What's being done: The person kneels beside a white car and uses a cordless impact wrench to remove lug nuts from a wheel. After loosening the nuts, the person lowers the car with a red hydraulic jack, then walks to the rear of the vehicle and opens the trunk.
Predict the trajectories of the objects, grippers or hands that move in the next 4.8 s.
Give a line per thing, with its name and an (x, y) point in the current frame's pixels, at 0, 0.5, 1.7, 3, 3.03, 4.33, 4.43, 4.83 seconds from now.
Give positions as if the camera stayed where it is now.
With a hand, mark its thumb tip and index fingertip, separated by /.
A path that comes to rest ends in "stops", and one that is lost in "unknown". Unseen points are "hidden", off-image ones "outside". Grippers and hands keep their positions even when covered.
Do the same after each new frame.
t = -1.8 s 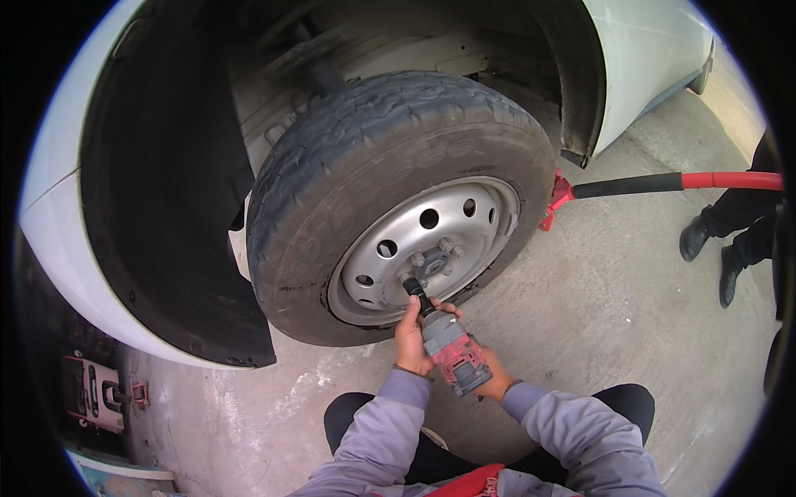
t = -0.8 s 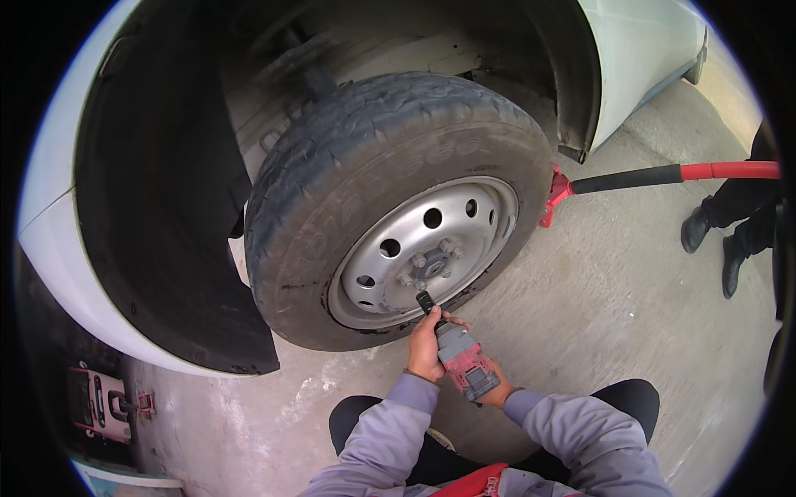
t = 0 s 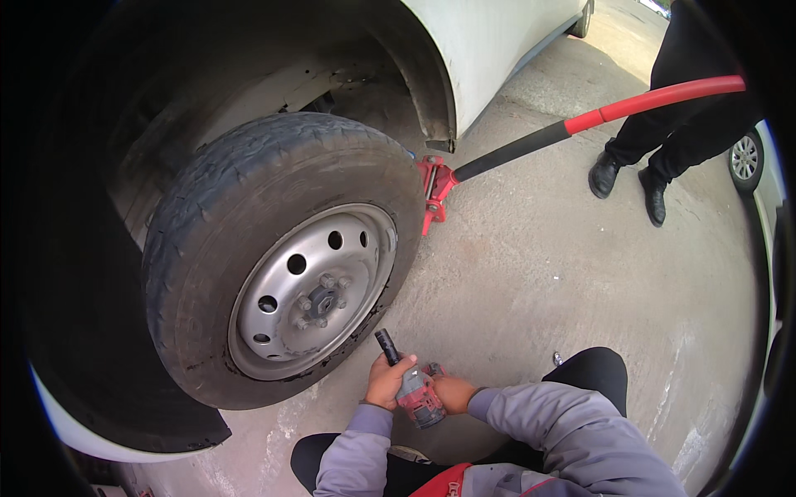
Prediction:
red and grey cordless impact wrench: (417, 393) (425, 395) (421, 399) (430, 418) (454, 417) hidden hidden hidden
red hydraulic floor jack with long handle: (437, 188) (437, 188) (466, 95) (482, 78) (483, 81) (471, 139) (468, 143) (468, 157)
left hand: (409, 355)/(405, 357) (416, 375)/(385, 364) (422, 451)/(404, 411) (563, 457)/(444, 441) (574, 449)/(454, 440) unknown
right hand: (432, 406)/(423, 387) (591, 136)/(606, 151) (701, 58)/(697, 68) (710, 95)/(707, 101) (713, 101)/(709, 105) (697, 135)/(695, 131) (700, 143)/(695, 137) (705, 170)/(702, 165)

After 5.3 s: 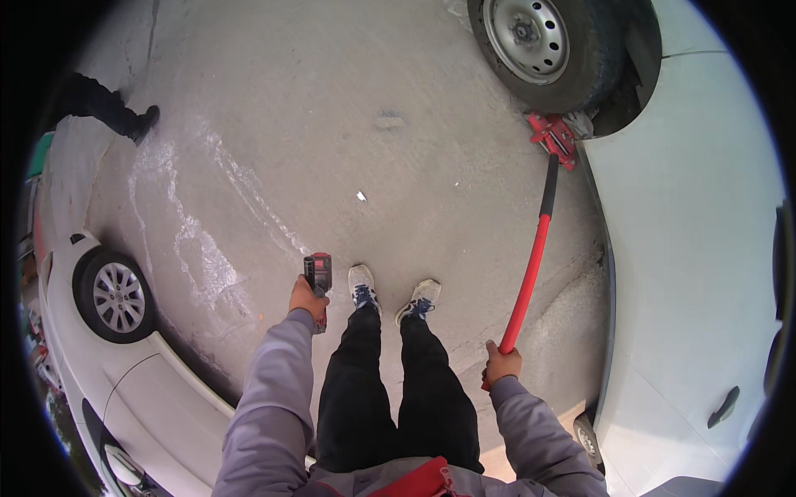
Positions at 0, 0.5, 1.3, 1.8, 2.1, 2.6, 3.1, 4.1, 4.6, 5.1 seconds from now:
red and grey cordless impact wrench: (318, 282) (323, 242) (315, 234) stops
red hydraulic floor jack with long handle: (552, 137) (547, 140) (560, 148) (561, 149) (559, 149) (556, 143) (554, 145) (548, 149) (544, 152) (537, 155)
left hand: (324, 300)/(310, 284) (331, 242)/(319, 229) (422, 309)/(407, 302) (453, 355)/(443, 349) (460, 354)/(451, 352) (459, 351)/(452, 347) (457, 354)/(449, 348) (452, 355)/(444, 351) (449, 359)/(441, 355) (442, 363)/(437, 363)
right hand: (491, 343)/(495, 354) (449, 339)/(460, 341) (439, 333)/(446, 336) (459, 315)/(453, 320) (461, 314)/(461, 323) (456, 314)/(457, 320) (455, 315)/(455, 321) (451, 318)/(451, 325) (448, 320)/(448, 327) (443, 326)/(442, 333)

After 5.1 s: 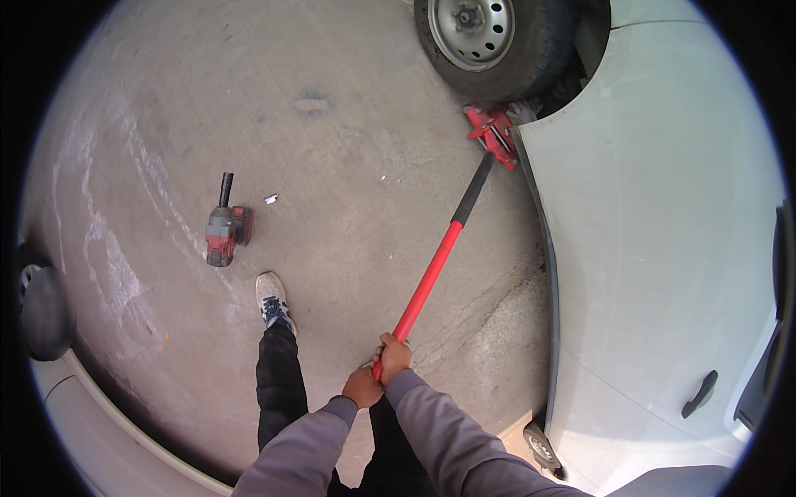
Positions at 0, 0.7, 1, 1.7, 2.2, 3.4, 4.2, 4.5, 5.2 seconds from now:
red and grey cordless impact wrench: (226, 229) (226, 229) (226, 229) (226, 229) (206, 265) hidden hidden hidden hidden
red hydraulic floor jack with long handle: (494, 134) (489, 135) (486, 137) (472, 149) (473, 152) (411, 117) (341, 9) outside hidden
left hand: (385, 381)/(379, 381) (386, 403)/(380, 400) (380, 411)/(372, 407) (226, 291)/(202, 280) (200, 272)/(184, 259) unknown
right hand: (382, 336)/(382, 344) (382, 338)/(382, 346) (377, 342)/(379, 349) (412, 422)/(412, 423) (416, 431)/(458, 392) (152, 57)/(156, 63) unknown

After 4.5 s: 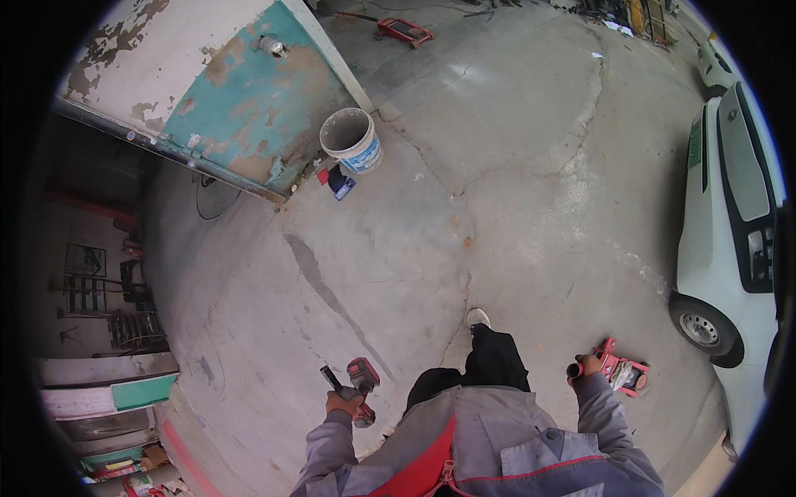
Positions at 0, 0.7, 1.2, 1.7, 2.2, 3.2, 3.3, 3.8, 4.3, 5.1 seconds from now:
red and grey cordless impact wrench: (357, 390) (307, 251) (323, 250) (371, 255) (381, 260) (369, 272) (369, 272) hidden hidden hidden
red hydraulic floor jack with long handle: (618, 370) (521, 281) (441, 252) (441, 252) (441, 252) (441, 252) (441, 252) (441, 252) hidden hidden
left hand: (359, 396)/(337, 391) (313, 266)/(301, 260) (329, 257)/(319, 261) (373, 259)/(370, 264) (377, 254)/(372, 261) (338, 238)/(332, 232) (341, 241)/(337, 233) (405, 284)/(405, 269) (521, 421)/(530, 412) (589, 487)/(593, 482)
right hand: (574, 361)/(577, 358) (379, 170)/(377, 184) (382, 193)/(384, 204) (390, 320)/(393, 329) (398, 345)/(400, 352) (384, 416)/(383, 418) (361, 421)/(357, 424) (331, 430)/(323, 425) (362, 466)/(355, 461) outside

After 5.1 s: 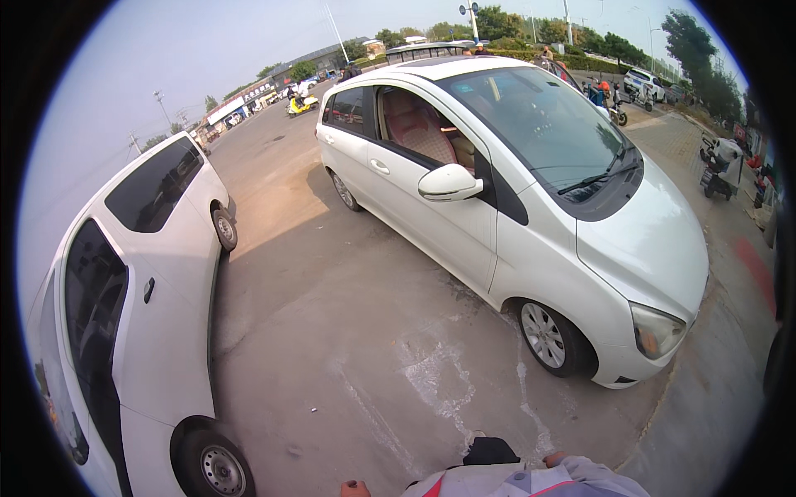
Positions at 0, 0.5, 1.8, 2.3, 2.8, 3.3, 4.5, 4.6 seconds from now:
left hand: (356, 483)/(351, 483) (332, 414)/(328, 418) (297, 202)/(296, 204) (289, 155)/(289, 156) (278, 148)/(278, 149) (293, 131)/(294, 131) (318, 115)/(320, 116) (318, 114)/(319, 115)
right hand: (539, 460)/(545, 457) (461, 312)/(467, 317) (330, 167)/(334, 171) (296, 153)/(297, 155) (283, 150)/(284, 151) (290, 134)/(292, 135) (307, 117)/(308, 117) (307, 116)/(308, 117)

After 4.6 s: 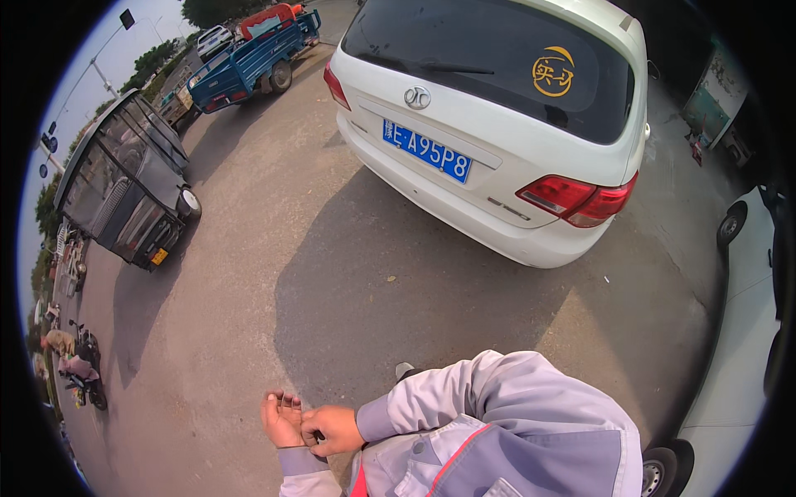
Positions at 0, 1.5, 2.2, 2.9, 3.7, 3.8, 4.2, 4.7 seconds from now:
left hand: (269, 394)/(271, 389) (195, 369)/(197, 362) (194, 379)/(195, 372) (192, 389)/(191, 381) (154, 325)/(155, 323) (149, 311)/(150, 308) (156, 259)/(158, 257) (164, 201)/(167, 199)
right hand: (318, 453)/(318, 444) (203, 442)/(212, 437) (194, 448)/(199, 441) (193, 461)/(198, 455) (160, 380)/(161, 374) (156, 363)/(158, 358) (153, 306)/(157, 304) (145, 251)/(150, 248)

